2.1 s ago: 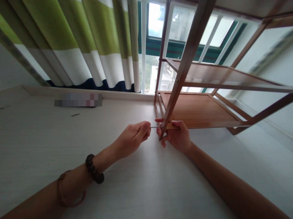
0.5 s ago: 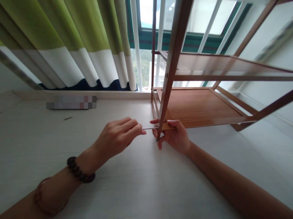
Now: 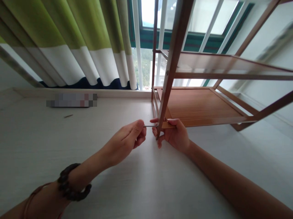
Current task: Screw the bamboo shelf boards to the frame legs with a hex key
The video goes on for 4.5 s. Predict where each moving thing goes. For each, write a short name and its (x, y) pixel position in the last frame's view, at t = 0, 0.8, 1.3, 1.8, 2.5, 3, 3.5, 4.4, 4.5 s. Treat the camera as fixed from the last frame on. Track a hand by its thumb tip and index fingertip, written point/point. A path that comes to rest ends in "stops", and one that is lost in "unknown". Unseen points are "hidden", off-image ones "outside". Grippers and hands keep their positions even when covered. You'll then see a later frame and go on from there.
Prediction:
left hand: (142, 123)/(143, 138) (148, 129)/(148, 130) (144, 122)/(137, 134) (140, 120)/(142, 139) (145, 127)/(143, 132) (147, 126)/(140, 134) (143, 129)/(141, 130) (138, 125)/(141, 136) (141, 127)/(143, 135)

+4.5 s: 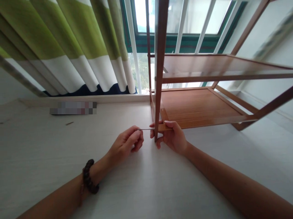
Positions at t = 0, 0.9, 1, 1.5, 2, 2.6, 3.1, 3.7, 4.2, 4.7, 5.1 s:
metal hex key: (145, 129) (146, 129) (146, 129) (146, 129) (145, 130) (144, 131) (146, 131) (146, 130) (144, 131) (146, 129) (131, 120)
bamboo shelf rack: (208, 65) (211, 67) (211, 67) (213, 67) (213, 61) (216, 62) (214, 64) (215, 63) (215, 63) (214, 65) (216, 54)
left hand: (139, 132)/(142, 139) (139, 129)/(142, 134) (140, 129)/(141, 134) (143, 134)/(143, 125) (143, 137)/(142, 139) (138, 125)/(136, 142) (141, 135)/(140, 136) (140, 132)/(139, 132) (145, 139)/(146, 133) (140, 133)/(144, 133) (126, 128)/(131, 130)
right hand: (166, 123)/(157, 124) (166, 123)/(157, 125) (166, 123)/(157, 125) (166, 122)/(157, 124) (161, 125)/(151, 131) (165, 122)/(153, 130) (165, 122)/(152, 131) (164, 121)/(153, 130) (165, 122)/(153, 130) (164, 121)/(154, 129) (169, 122)/(161, 127)

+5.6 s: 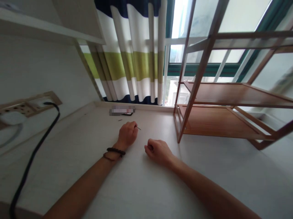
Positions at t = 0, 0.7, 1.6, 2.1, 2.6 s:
left hand: (135, 126)/(136, 128) (123, 117)/(122, 113) (140, 126)/(141, 123) (162, 122)/(163, 119) (173, 113)/(174, 108)
right hand: (148, 146)/(152, 150) (141, 130)/(144, 134) (153, 129)/(155, 133) (191, 140)/(189, 142) (208, 129)/(206, 130)

